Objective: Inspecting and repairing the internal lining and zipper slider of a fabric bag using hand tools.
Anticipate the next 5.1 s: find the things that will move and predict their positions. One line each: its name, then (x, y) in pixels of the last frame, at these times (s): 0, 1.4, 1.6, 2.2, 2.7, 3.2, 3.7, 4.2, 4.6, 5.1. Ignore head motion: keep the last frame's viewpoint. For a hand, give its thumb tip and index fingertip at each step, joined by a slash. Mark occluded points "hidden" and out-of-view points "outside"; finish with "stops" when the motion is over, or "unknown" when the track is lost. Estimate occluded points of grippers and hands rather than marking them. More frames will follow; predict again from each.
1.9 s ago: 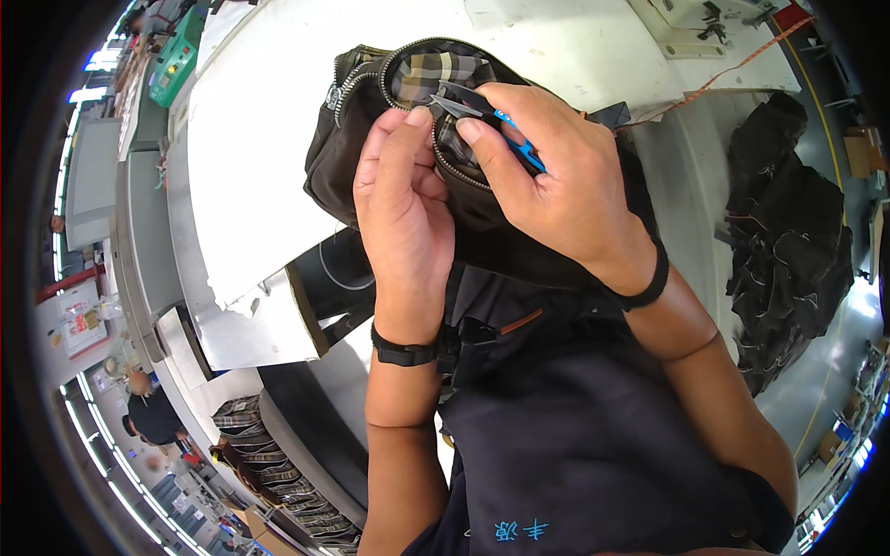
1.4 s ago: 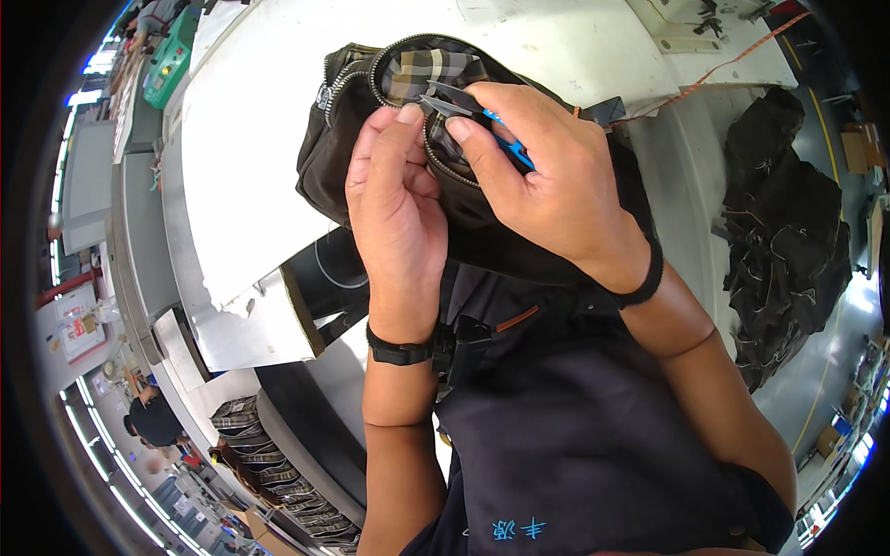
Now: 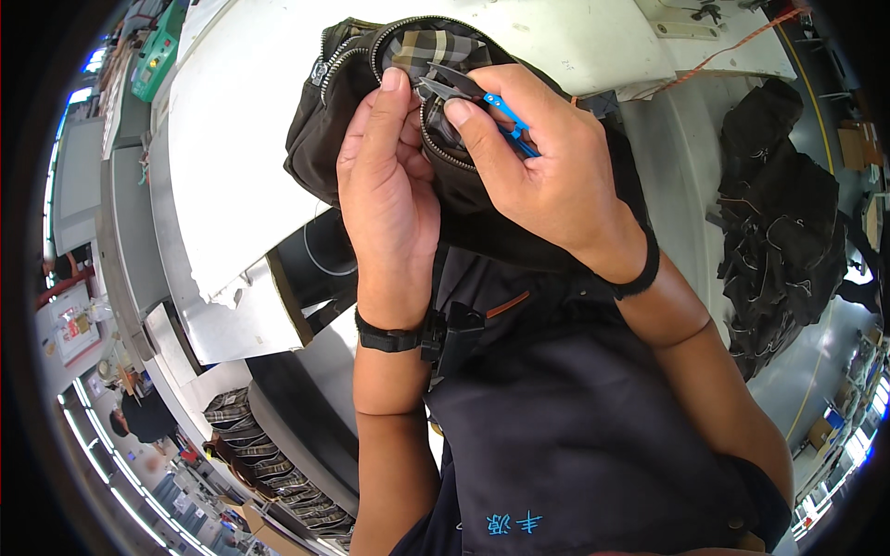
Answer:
dark zippered bag with plaid lining: (437, 133) (446, 140) stops
left hand: (382, 76)/(410, 79) (379, 83)/(409, 76) (385, 84)/(414, 80) (386, 82)/(409, 86) (394, 83)/(418, 87) (400, 74)/(429, 80) (405, 72)/(431, 87) (404, 86)/(425, 77) (405, 76)/(428, 75) (394, 83)/(417, 70)

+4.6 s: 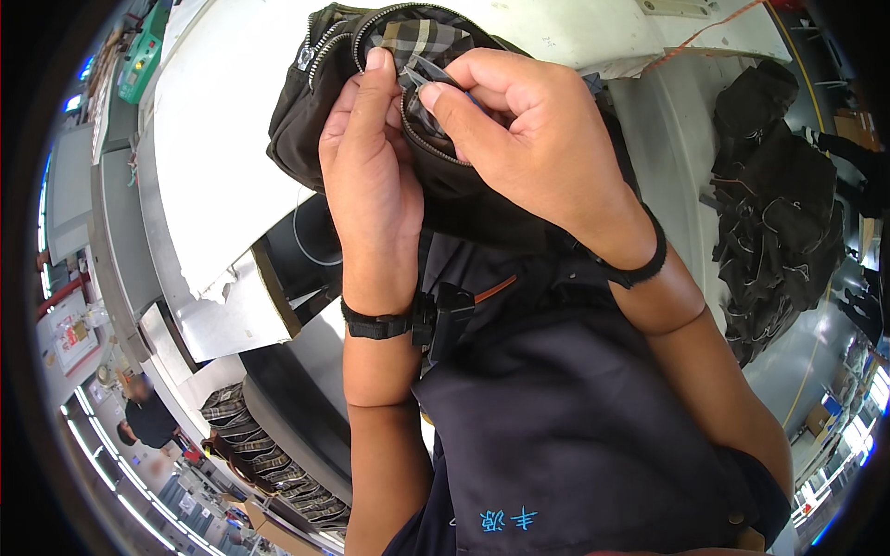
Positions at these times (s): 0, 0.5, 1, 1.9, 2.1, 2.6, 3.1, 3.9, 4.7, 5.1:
blue-handled thread snips: (456, 86) (455, 84) (461, 86) (473, 68) (478, 81) (470, 87) (470, 84) (461, 90) stops
right hand: (432, 102)/(462, 117) (426, 89)/(446, 88) (431, 90)/(439, 83) (446, 75)/(452, 87) (447, 89)/(459, 102) (438, 93)/(461, 111) (438, 91)/(471, 109) (432, 95)/(440, 92) (429, 93)/(433, 98) (428, 90)/(439, 104)

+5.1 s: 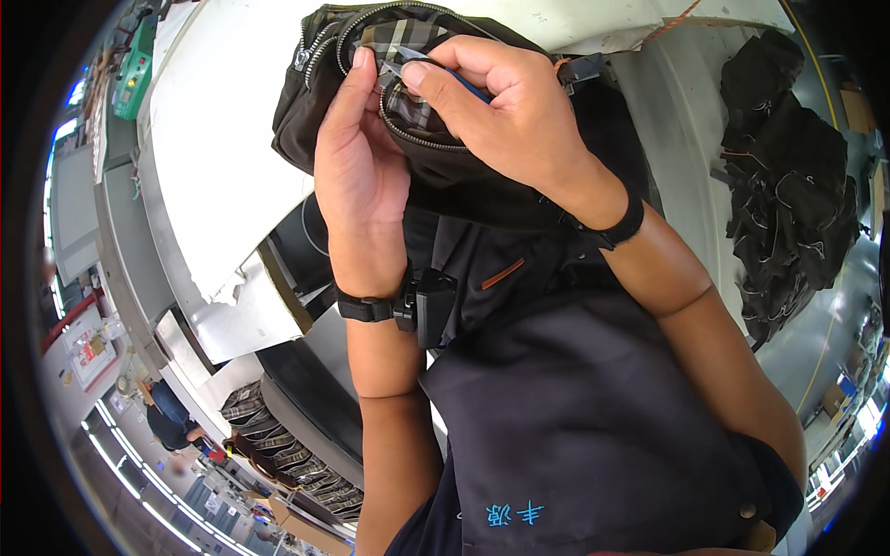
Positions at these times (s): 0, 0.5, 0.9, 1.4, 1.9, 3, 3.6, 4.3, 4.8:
blue-handled thread snips: (444, 69) (459, 56) (483, 70) (446, 84) (474, 54) (455, 71) (456, 70) (457, 64) (446, 83)
right hand: (410, 78)/(426, 91) (465, 41)/(450, 57) (450, 93)/(459, 57) (420, 96)/(447, 76) (429, 63)/(450, 60) (422, 96)/(442, 74) (426, 90)/(448, 84) (446, 85)/(477, 85) (426, 91)/(448, 84)

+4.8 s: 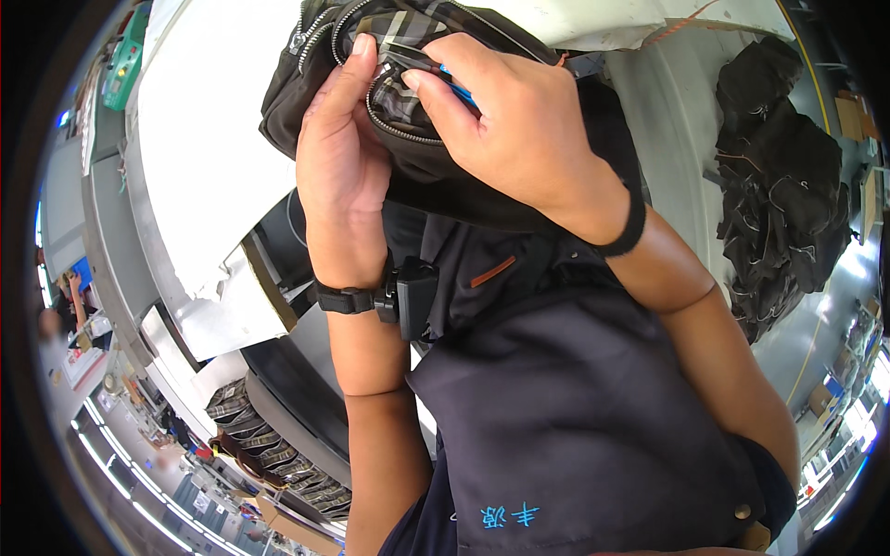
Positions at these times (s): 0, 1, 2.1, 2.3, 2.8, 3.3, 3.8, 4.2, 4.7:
blue-handled thread snips: (438, 74) (455, 67) (450, 65) (451, 66) (453, 65) (453, 54) (444, 76) (488, 44) (433, 38)
left hand: (352, 47)/(381, 36) (358, 49)/(384, 39) (356, 49)/(385, 39) (358, 51)/(384, 42) (358, 52)/(381, 49) (360, 49)/(382, 40) (358, 51)/(382, 42) (365, 53)/(389, 43) (403, 75)/(403, 65)
right hand: (416, 82)/(440, 75) (421, 88)/(439, 77) (417, 84)/(443, 75) (419, 83)/(447, 82) (425, 84)/(452, 86) (423, 62)/(456, 75) (413, 86)/(432, 72) (449, 55)/(446, 20) (426, 51)/(430, 35)

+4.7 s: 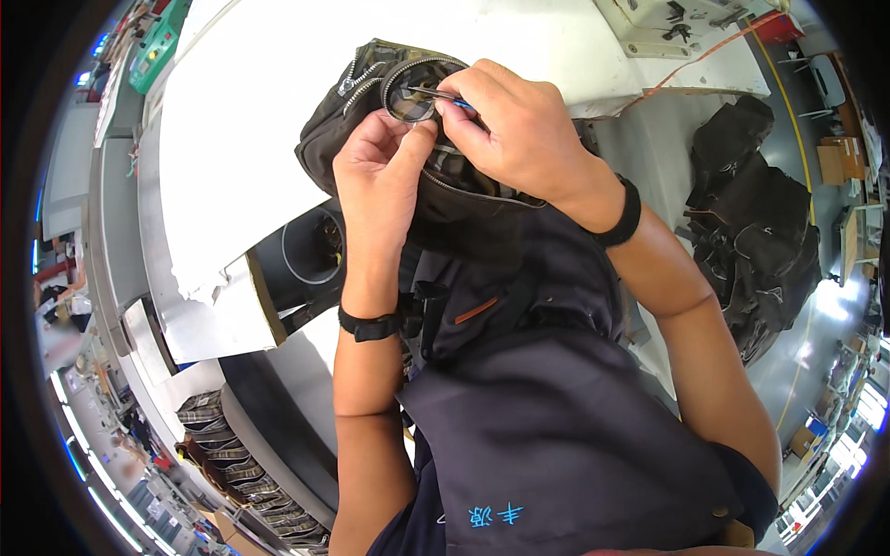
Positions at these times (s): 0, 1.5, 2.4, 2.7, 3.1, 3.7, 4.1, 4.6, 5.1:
dark zippered bag with plaid lining: (431, 156) (436, 153) (440, 180) (438, 179) (434, 183) (434, 182) (434, 185) (417, 182) (431, 160)
blue-handled thread snips: (453, 99) (463, 62) (481, 92) (457, 144) (513, 80) (467, 139) (495, 105) (467, 96) (502, 89)
left hand: (424, 126)/(425, 117) (420, 98)/(420, 116) (411, 101)/(420, 116) (405, 102)/(421, 115) (414, 103)/(421, 123) (406, 102)/(418, 118) (405, 98)/(421, 113) (430, 123)/(405, 146) (449, 118)/(430, 143)
right hand: (446, 108)/(452, 96) (435, 78)/(465, 83) (453, 102)/(455, 83) (446, 147)/(425, 134) (448, 101)/(448, 97) (448, 150)/(444, 136) (468, 116)/(461, 90) (440, 114)/(449, 96) (464, 101)/(477, 100)

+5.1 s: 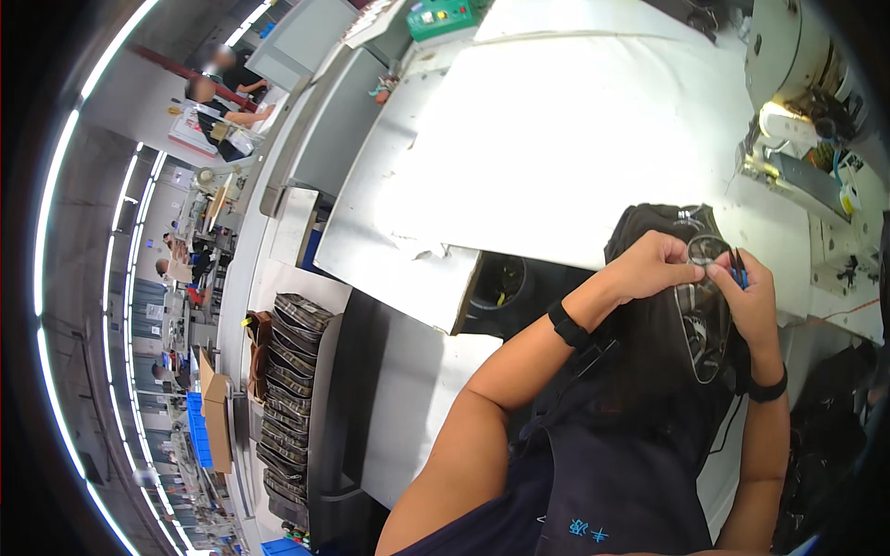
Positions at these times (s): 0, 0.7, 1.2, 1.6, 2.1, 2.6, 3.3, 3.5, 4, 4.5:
blue-handled thread snips: (738, 272) (732, 279) (740, 265) (715, 273) (715, 275) (714, 272) (723, 275) stops
left hand: (701, 272)/(680, 280) (704, 264)/(685, 277) (690, 240)/(689, 259) (692, 244)/(689, 261) unknown
right hand: (714, 266)/(720, 269) (714, 273)/(719, 274) (738, 272)/(738, 247) (713, 287)/(719, 262) (712, 286)/(717, 263) (713, 286)/(717, 262) (717, 276)/(713, 258) (717, 275)/(714, 259) (715, 284)/(718, 266) (711, 261)/(722, 271)

